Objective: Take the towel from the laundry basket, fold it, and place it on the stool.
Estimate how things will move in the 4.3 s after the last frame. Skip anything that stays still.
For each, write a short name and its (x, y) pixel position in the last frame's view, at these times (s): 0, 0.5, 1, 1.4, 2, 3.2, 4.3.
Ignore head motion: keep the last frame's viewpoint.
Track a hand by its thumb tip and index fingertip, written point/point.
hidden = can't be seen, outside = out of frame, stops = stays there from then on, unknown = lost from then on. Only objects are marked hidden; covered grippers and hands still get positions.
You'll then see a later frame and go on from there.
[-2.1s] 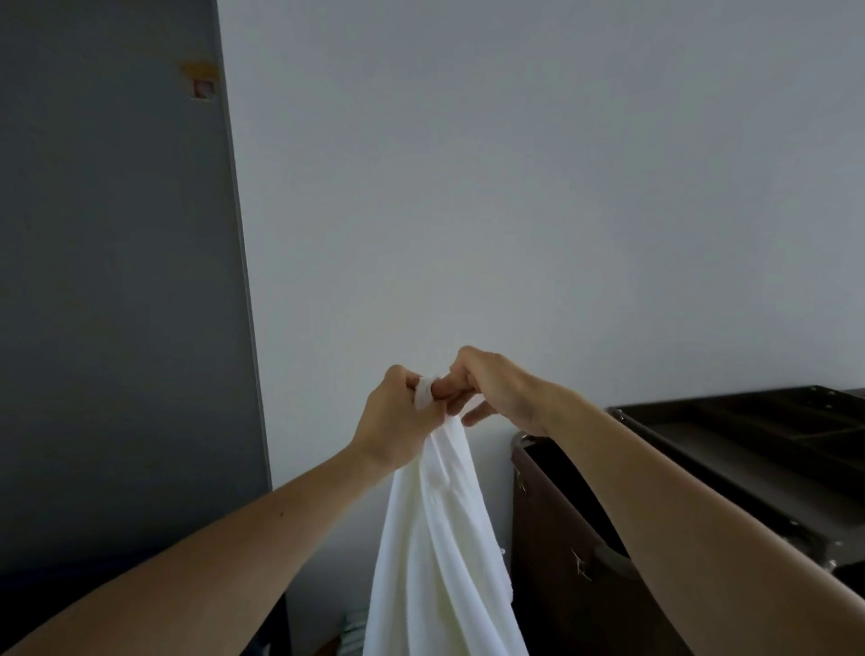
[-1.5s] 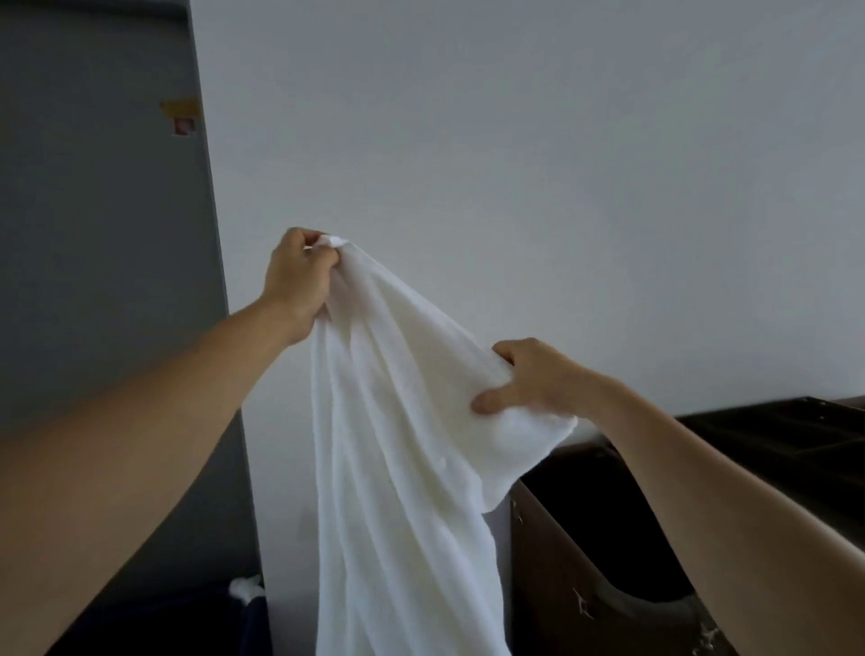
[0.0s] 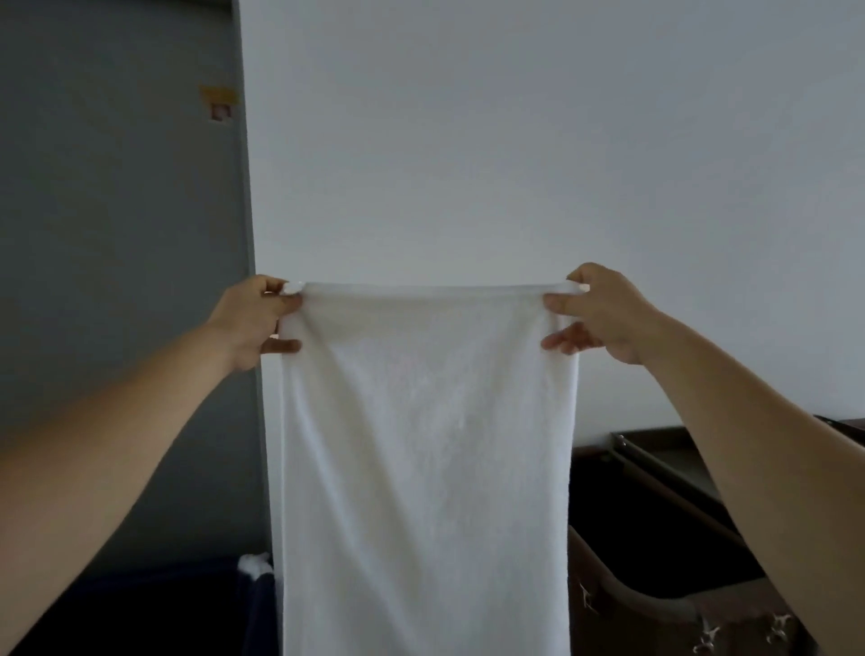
white towel: (426, 473) (419, 486) (421, 496) (421, 431) outside outside outside
left hand: (301, 294)/(295, 290) (289, 284)/(285, 279) (316, 308)/(313, 304) (296, 294)/(293, 286) outside outside outside
right hand: (541, 303)/(555, 290) (550, 298)/(567, 295) (526, 315)/(539, 315) (544, 297)/(562, 295) (589, 643)/(605, 634) outside outside

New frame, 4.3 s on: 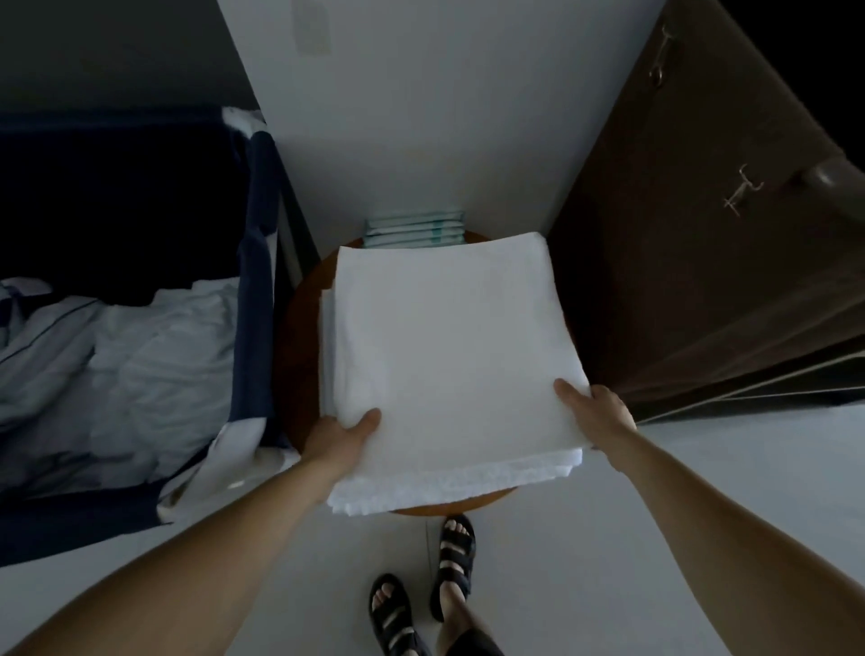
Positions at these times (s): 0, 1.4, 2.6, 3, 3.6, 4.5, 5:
white towel: (453, 354) (449, 336) (449, 336) (449, 336) (449, 336) (449, 336) hidden
white towel: (169, 358) (169, 358) (169, 358) (174, 349) (12, 266) hidden (488, 127)
left hand: (376, 405)/(347, 422) (400, 388)/(378, 344) (93, 354)/(78, 333) (111, 377)/(107, 364) (54, 280)/(43, 236) unknown
right hand: (558, 380)/(577, 399) (470, 379)/(481, 336) (152, 372)/(170, 316) (190, 376)/(204, 362) (4, 229)/(8, 216) unknown

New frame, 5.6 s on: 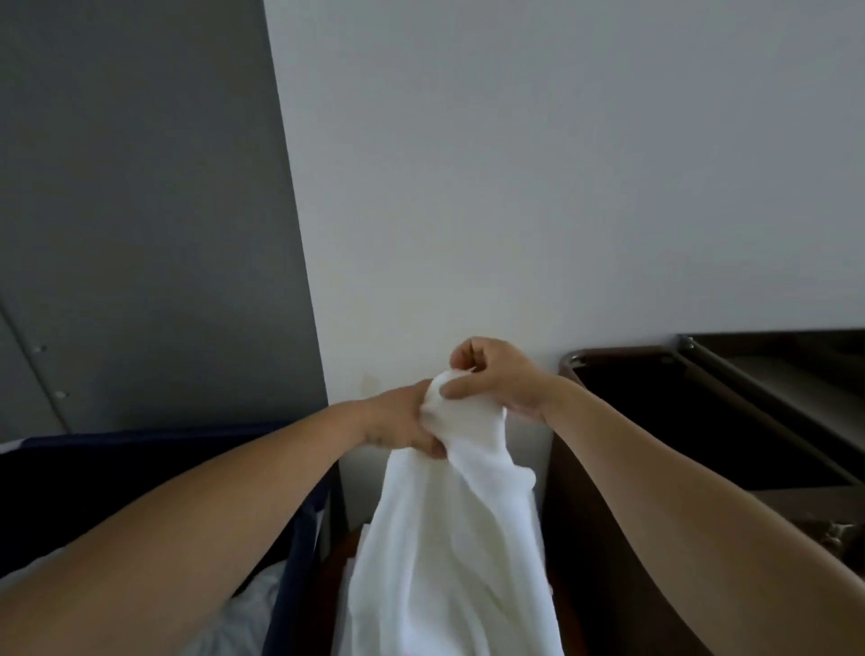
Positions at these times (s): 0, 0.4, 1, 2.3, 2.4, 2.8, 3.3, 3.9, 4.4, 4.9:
white towel: (453, 541) (428, 487) (450, 469) (452, 476) (458, 464) (447, 478) (464, 460) (485, 435) (465, 449) (431, 456)
left hand: (453, 454)/(457, 396) (413, 357)/(422, 361) (422, 268)/(402, 290) (431, 361)/(408, 369) (418, 373)/(406, 389) (477, 315)/(461, 340) (448, 289)/(440, 313) (416, 324)/(409, 352) (444, 308)/(439, 342) (454, 255)/(439, 289)
right hand: (441, 401)/(451, 373) (523, 389)/(527, 382) (519, 411)/(524, 408) (614, 274)/(630, 310) (659, 243)/(679, 283) (483, 301)/(493, 322) (545, 255)/(545, 271) (605, 149)/(605, 181) (497, 204)/(509, 240) (460, 276)/(452, 305)

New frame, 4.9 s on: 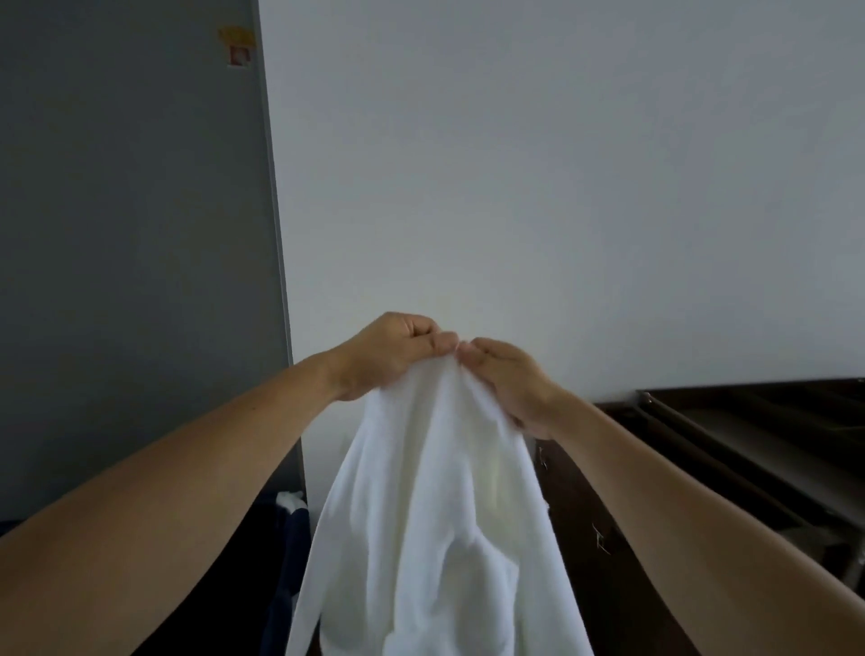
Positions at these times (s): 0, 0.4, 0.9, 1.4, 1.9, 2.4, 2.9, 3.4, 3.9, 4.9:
white towel: (439, 521) (436, 531) (440, 505) (440, 526) (432, 517) (461, 510) (451, 533) (440, 553) (440, 554) (422, 411)
left hand: (457, 331)/(444, 361) (436, 355)/(422, 387) (391, 407)/(394, 428) (423, 395)/(418, 408) (395, 364)/(391, 388) (388, 408)/(385, 426) (414, 372)/(418, 389) (415, 370)/(434, 396) (433, 419)/(442, 420) (379, 194)/(382, 214)
right hand: (459, 347)/(451, 373) (440, 355)/(429, 383) (505, 276)/(520, 307) (466, 334)/(478, 361) (470, 341)/(467, 360) (476, 328)/(490, 351) (430, 354)/(458, 377) (423, 364)/(445, 404) (429, 400)/(422, 397) (435, 261)/(445, 249)

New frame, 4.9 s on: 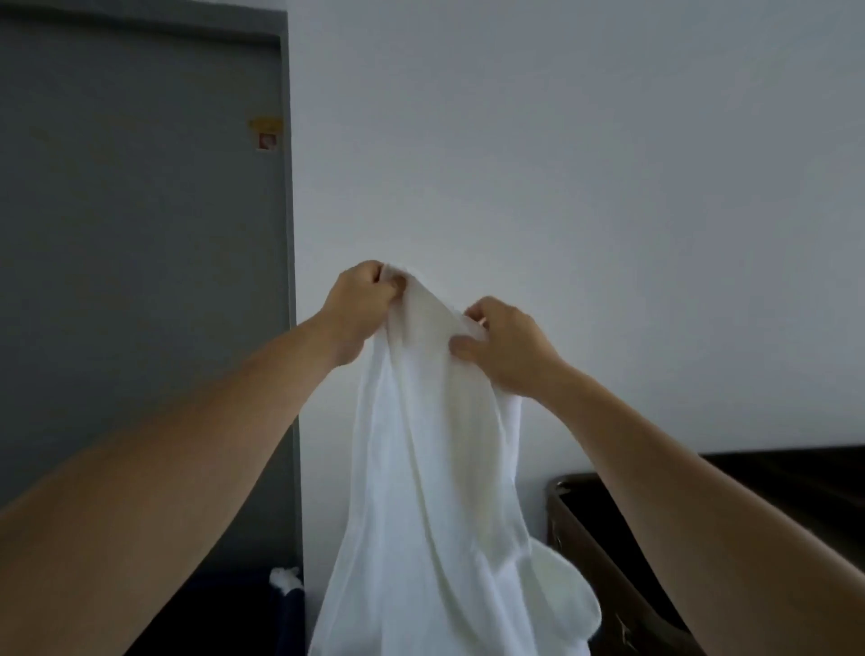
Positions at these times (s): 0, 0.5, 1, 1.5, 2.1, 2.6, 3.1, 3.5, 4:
white towel: (439, 494) (452, 527) (466, 555) (465, 570) (448, 524) (439, 536) (424, 539) (440, 549) (448, 571)
left hand: (398, 276)/(400, 293) (434, 363)/(437, 379) (459, 395)/(446, 384) (447, 408)/(448, 420) (421, 285)/(424, 279) (408, 293)/(411, 292) (363, 306)/(368, 304) (334, 335)/(363, 329) (363, 385)/(381, 391)
right hand: (453, 340)/(462, 328) (474, 363)/(473, 372) (464, 406)/(464, 409) (448, 407)/(458, 427) (444, 410)/(473, 435) (464, 458)/(496, 483) (501, 533)/(526, 555) (526, 494)/(534, 492) (504, 451)/(507, 468)

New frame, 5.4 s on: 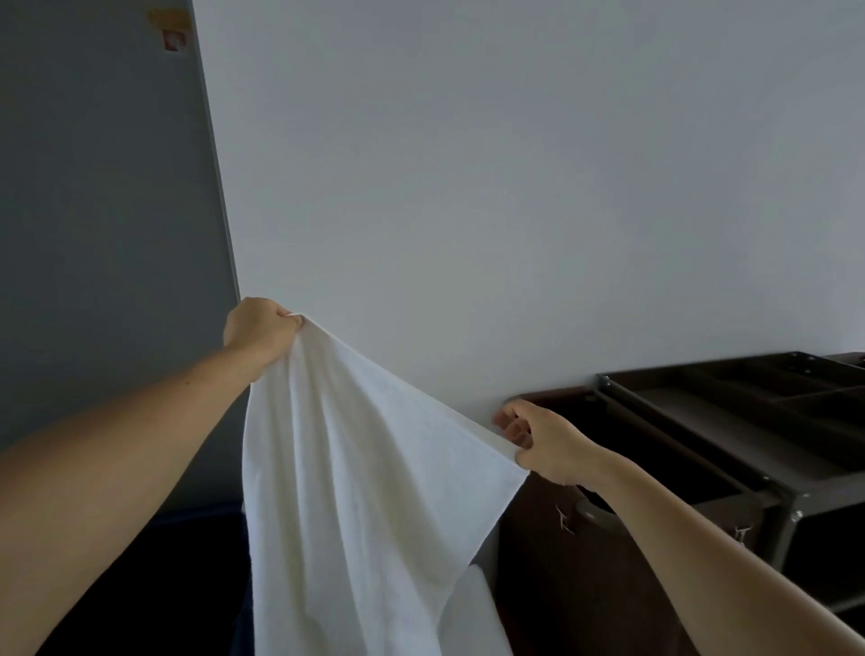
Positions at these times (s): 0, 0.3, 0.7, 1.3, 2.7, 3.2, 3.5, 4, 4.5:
white towel: (372, 494) (378, 492) (382, 489) (367, 565) (367, 526) (352, 455) (364, 384) (377, 387) (380, 379)
left hand: (295, 319)/(284, 340) (301, 317)/(285, 336) (290, 321)/(274, 335) (288, 423)/(290, 422) (367, 345)/(363, 334) (281, 234)/(283, 221) (205, 202)/(223, 209) (199, 224)/(205, 224) (207, 185)/(207, 180)
right hand: (518, 455)/(495, 427) (530, 460)/(533, 488) (534, 425)/(536, 425) (519, 483)/(521, 486) (459, 495)/(446, 466) (467, 437)/(473, 444) (487, 223)/(507, 241) (484, 164)/(504, 183) (530, 150)/(544, 178)

